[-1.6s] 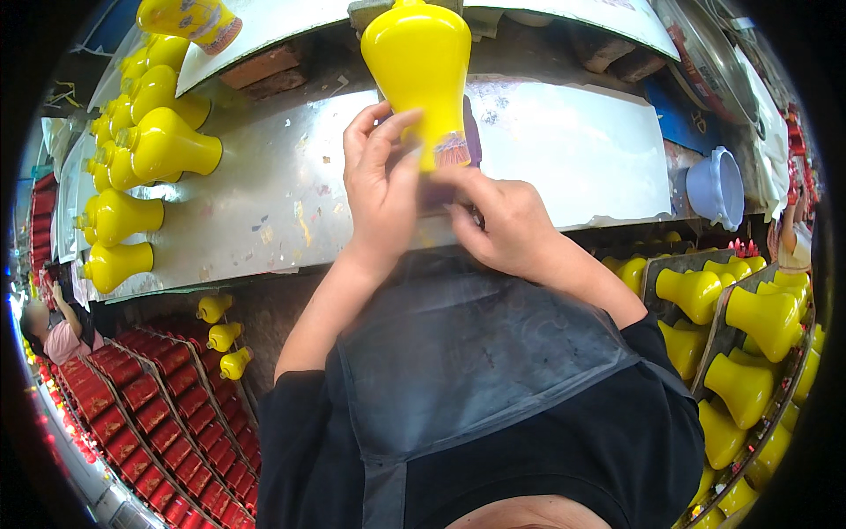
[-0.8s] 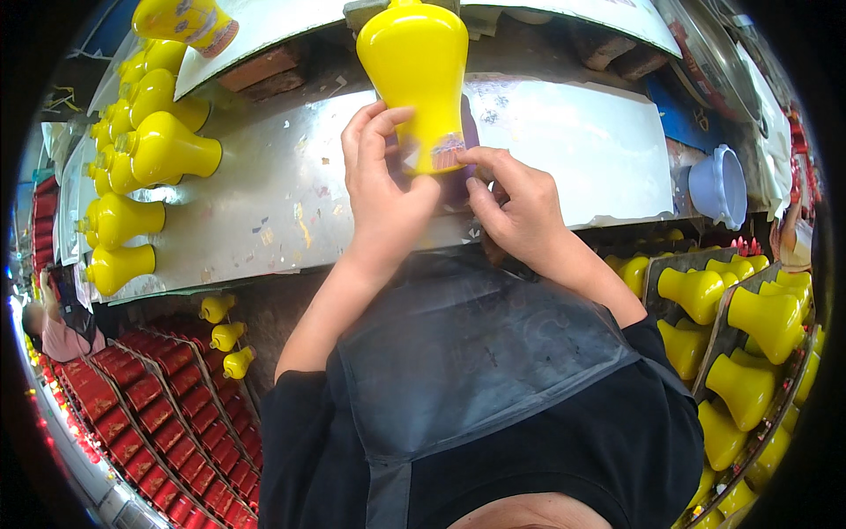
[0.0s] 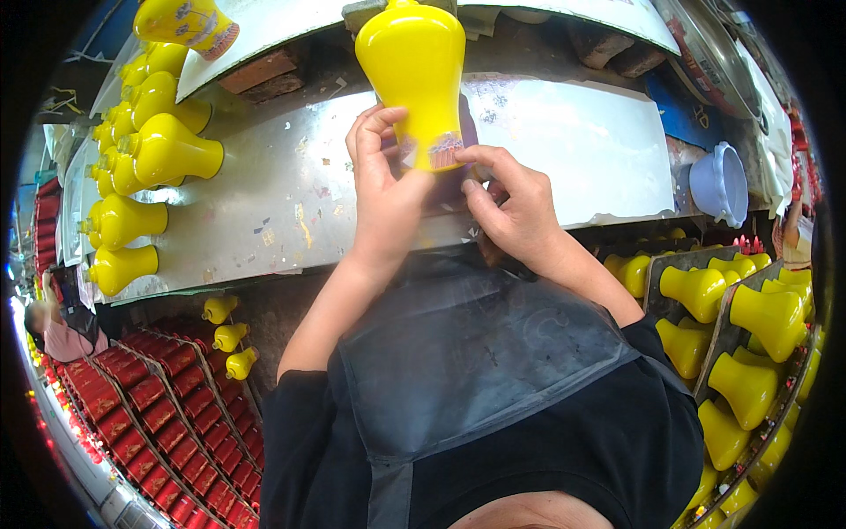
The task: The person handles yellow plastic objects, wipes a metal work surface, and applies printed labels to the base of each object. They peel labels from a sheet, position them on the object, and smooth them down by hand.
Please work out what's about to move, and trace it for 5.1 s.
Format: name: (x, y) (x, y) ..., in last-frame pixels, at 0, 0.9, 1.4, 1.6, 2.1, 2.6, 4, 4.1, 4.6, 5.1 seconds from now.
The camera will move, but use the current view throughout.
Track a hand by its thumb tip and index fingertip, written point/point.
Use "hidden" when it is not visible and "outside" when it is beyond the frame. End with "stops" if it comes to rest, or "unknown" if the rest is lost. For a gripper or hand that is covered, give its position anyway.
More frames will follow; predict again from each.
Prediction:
flat brown scraper: (490, 246) (492, 247) (499, 212) (500, 213) (483, 86) (483, 98) (494, 212) (494, 211) (492, 209) (497, 201)
left hand: (417, 175)/(395, 108) (443, 170)/(395, 106) (428, 146)/(385, 104) (428, 147)/(385, 104) (427, 156)/(386, 102) (431, 158)/(390, 104) (431, 152)/(388, 108) (428, 153)/(389, 109) (424, 147)/(389, 107) (441, 173)/(386, 108)
right hand: (473, 183)/(461, 153) (478, 187)/(460, 146) (454, 146)/(445, 120) (450, 146)/(451, 114) (445, 129)/(451, 90) (445, 126)/(459, 98) (451, 147)/(454, 102) (452, 149)/(456, 104) (455, 144)/(458, 102) (474, 131)/(459, 102)

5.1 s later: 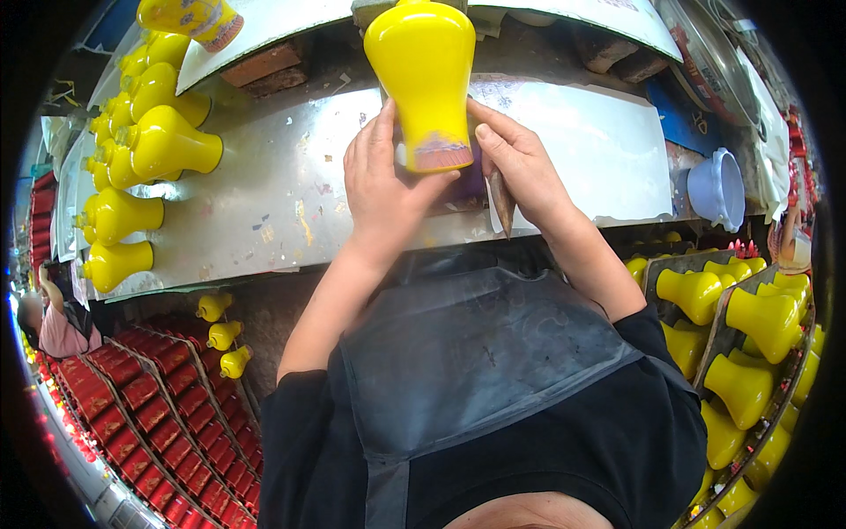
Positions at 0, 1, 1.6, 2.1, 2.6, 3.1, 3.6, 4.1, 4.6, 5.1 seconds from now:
flat brown scraper: (501, 201) (494, 216) (491, 216) (464, 118) (466, 132) (509, 175) (500, 215) (497, 218) (493, 221) (484, 215)
left hand: (446, 172)/(392, 106) (442, 156)/(396, 105) (431, 146)/(393, 106) (435, 158)/(392, 103) (442, 175)/(393, 104) (434, 165)/(392, 100) (428, 170)/(393, 111) (427, 150)/(394, 106) (416, 151)/(391, 104) (401, 144)/(389, 107)
right hand: (480, 131)/(464, 102) (460, 153)/(465, 103) (463, 150)/(464, 105) (472, 132)/(458, 101) (475, 142)/(470, 106) (502, 125)/(486, 126) (463, 150)/(469, 119) (463, 152)/(469, 123) (462, 153)/(469, 114) (457, 134)/(468, 99)

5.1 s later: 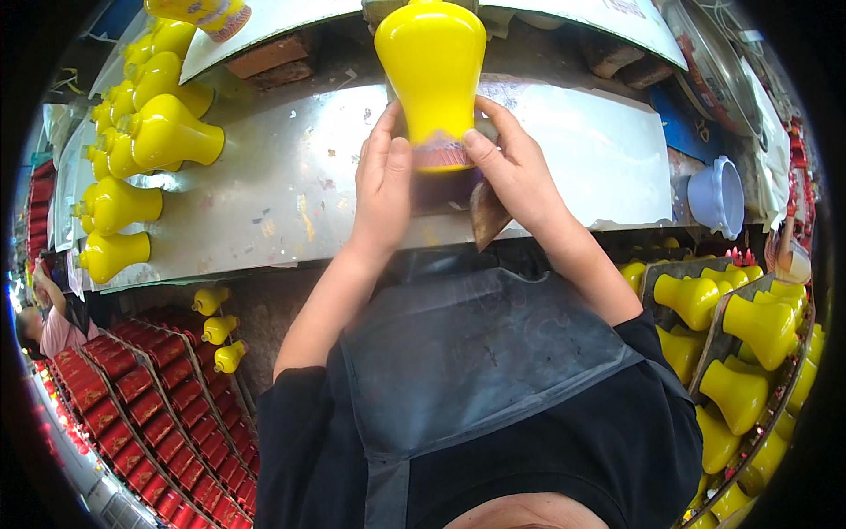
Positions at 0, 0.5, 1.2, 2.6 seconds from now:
left hand: (407, 140)/(395, 103) (424, 144)/(399, 102) (454, 175)/(398, 104) (448, 159)/(400, 106)

